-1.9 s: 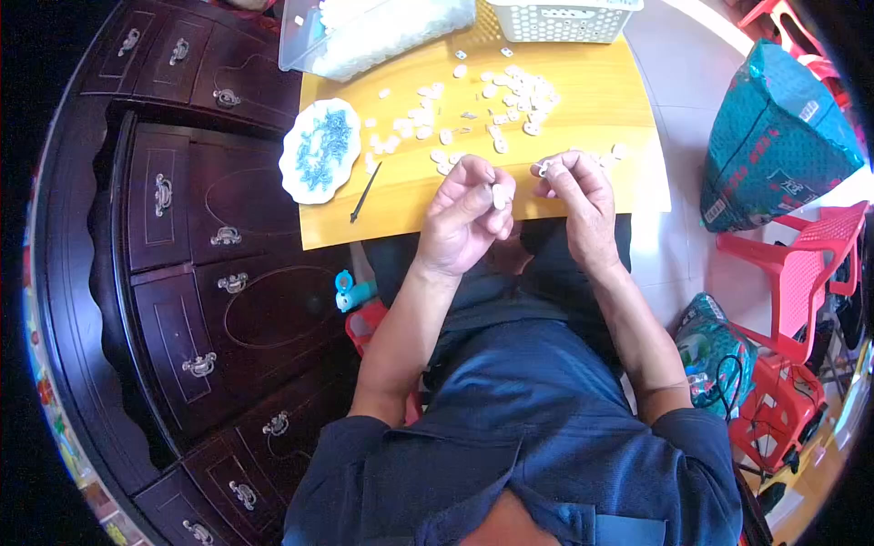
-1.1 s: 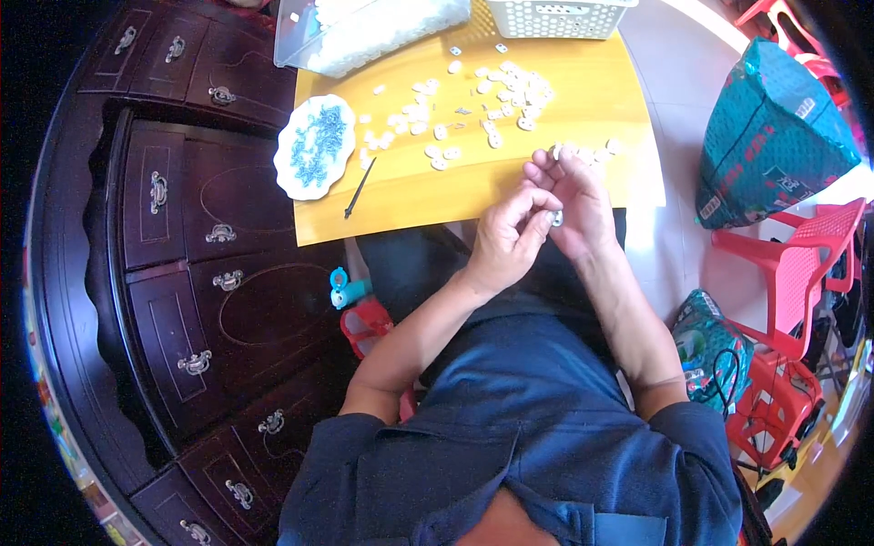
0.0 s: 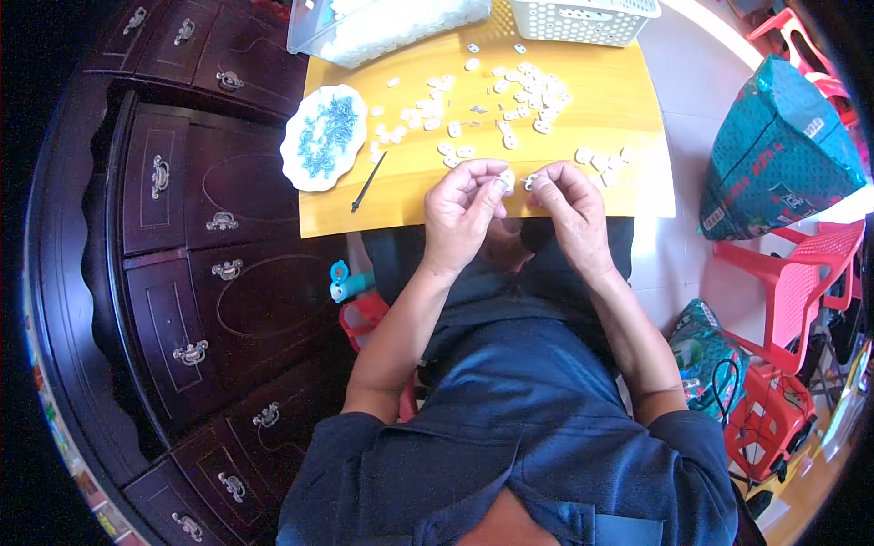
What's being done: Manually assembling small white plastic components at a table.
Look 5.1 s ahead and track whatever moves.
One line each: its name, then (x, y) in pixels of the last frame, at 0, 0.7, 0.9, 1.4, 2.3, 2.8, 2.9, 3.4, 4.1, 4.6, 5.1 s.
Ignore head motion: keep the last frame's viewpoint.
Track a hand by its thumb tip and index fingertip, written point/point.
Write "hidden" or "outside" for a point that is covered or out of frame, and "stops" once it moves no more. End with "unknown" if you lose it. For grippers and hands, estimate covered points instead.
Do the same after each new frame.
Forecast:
white oval plastic shell: (507, 180) (512, 179) (511, 178) (514, 179) (522, 180) (522, 187) (522, 188) (526, 186) (525, 188) (534, 184) hidden
left hand: (502, 180)/(503, 166) (507, 181)/(507, 167) (507, 179)/(508, 165) (511, 181)/(511, 167) (516, 181)/(519, 168) (517, 184)/(524, 172) (519, 187)/(526, 169) (532, 197)/(531, 168) (530, 195)/(528, 173) (529, 197)/(524, 158) (519, 177)/(512, 142)
right hand: (539, 180)/(534, 185) (538, 180)/(533, 189) (539, 179)/(535, 188) (538, 181)/(534, 188) (537, 180)/(534, 186) (534, 183)/(529, 190) (535, 184)/(528, 192) (544, 177)/(533, 184) (541, 183)/(530, 189) (548, 180)/(542, 188) (592, 161)/(598, 165)

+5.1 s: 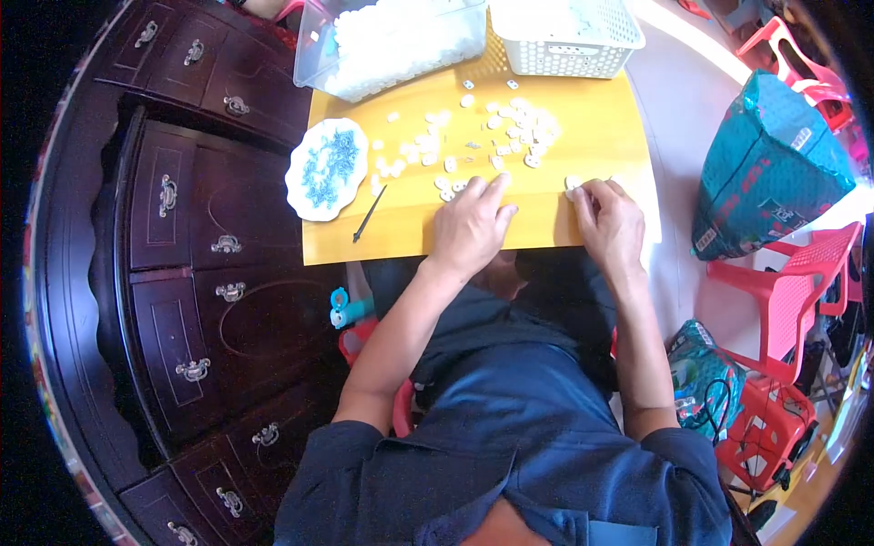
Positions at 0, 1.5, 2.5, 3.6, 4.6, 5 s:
small white plastic insert: hidden hidden (486, 228) (527, 212) stops
left hand: (511, 209)/(504, 176) (499, 246)/(494, 247) (484, 233)/(479, 227) (490, 161)/(487, 156) (498, 204)/(501, 200) (507, 211)/(504, 192)
right hand: (580, 192)/(586, 195) (532, 219)/(533, 216) (528, 222)/(530, 218) (531, 213)/(535, 210) stops

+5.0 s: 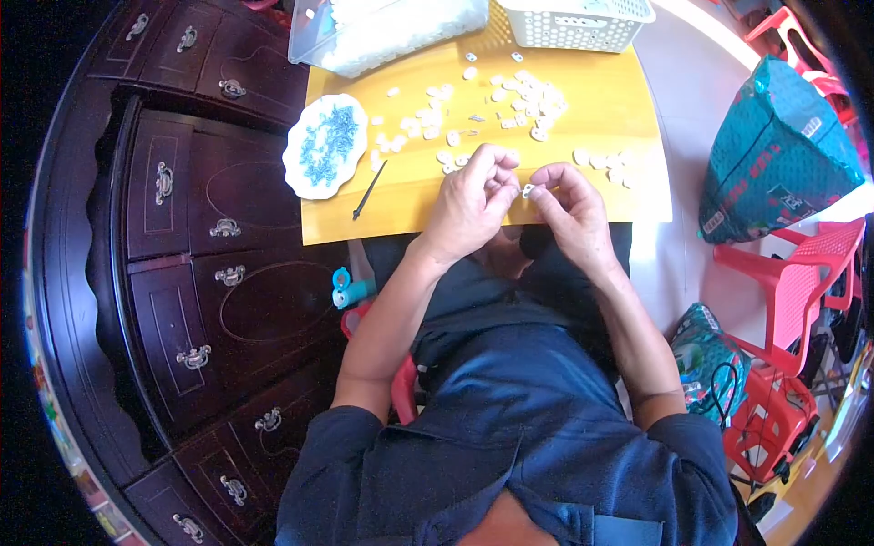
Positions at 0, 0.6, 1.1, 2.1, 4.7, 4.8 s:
small white plastic insert: (529, 191) (528, 195) (535, 184) (546, 203) (525, 259) (525, 259)
white oval plastic shell: (512, 157) (512, 157) (512, 157) (510, 195) hidden hidden
left hand: (512, 186)/(510, 167) (515, 186)/(516, 166) (501, 177)/(503, 150) (508, 203)/(510, 198) unknown
right hand: (535, 191)/(535, 184) (532, 194)/(538, 190) (539, 186)/(545, 178) (549, 206)/(544, 194) (533, 258)/(529, 247) (533, 257)/(528, 247)

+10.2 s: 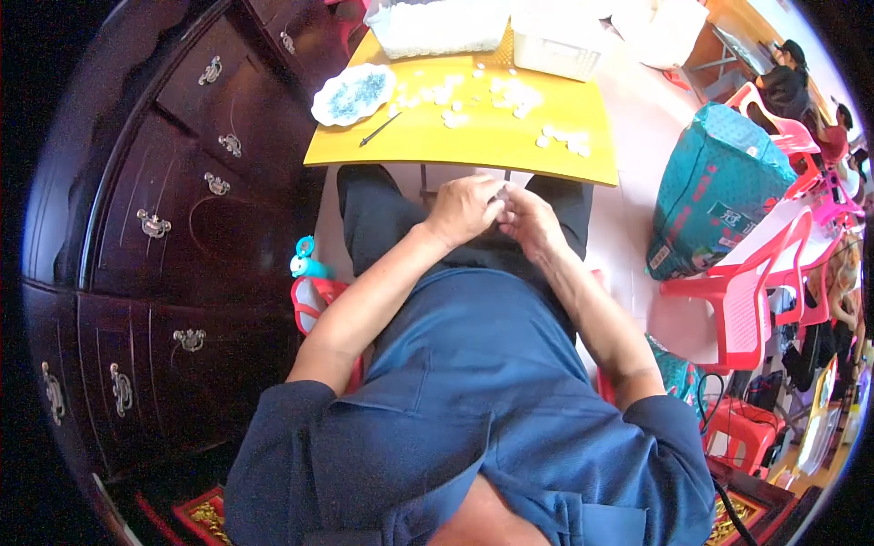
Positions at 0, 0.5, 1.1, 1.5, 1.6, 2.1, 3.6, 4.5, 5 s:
handful of assembled white plastic pieces: (565, 139) (568, 140) (573, 143) (573, 144) (573, 144) (574, 145) (563, 201) hidden hidden
left hand: (500, 201)/(501, 190) (541, 167)/(547, 134) (551, 160)/(556, 135) (546, 189)/(552, 157) (545, 205)/(558, 179) (567, 179)/(581, 152) (556, 212)/(574, 194) (485, 219)/(488, 215) (472, 212)/(474, 209)
right hand: (507, 191)/(500, 195) (558, 182)/(536, 176) (566, 179)/(541, 171) (566, 180)/(543, 166) (565, 177)/(543, 163) (577, 181)/(557, 162) (567, 177)/(552, 166) (575, 19)/(583, 23) (507, 93)/(504, 88)

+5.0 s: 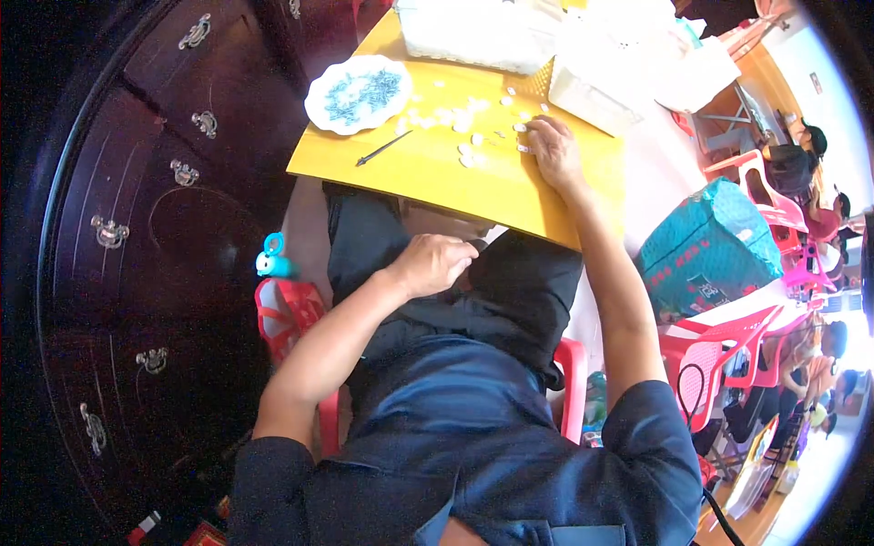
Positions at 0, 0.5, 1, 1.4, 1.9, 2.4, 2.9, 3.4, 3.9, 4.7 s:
pile of white plastic shells: (527, 132) (542, 160) (542, 163) (539, 161) (534, 154) stops
left hand: (470, 262)/(471, 257) (485, 195)/(485, 193) (518, 181)/(526, 168) (519, 183)/(522, 173) (506, 202)/(504, 192) (502, 202)/(496, 196) (505, 201)/(499, 191) (503, 196)/(499, 191) (511, 218)/(503, 208) (505, 221)/(501, 215)
right hand: (533, 132)/(531, 124) (576, 153)/(575, 139) (591, 167)/(592, 155) (584, 165)/(585, 154) (539, 174)/(545, 171) (533, 176)/(537, 176) (554, 167)/(553, 168) (559, 164)/(558, 162) (550, 171)/(555, 165) (536, 168)/(543, 168)

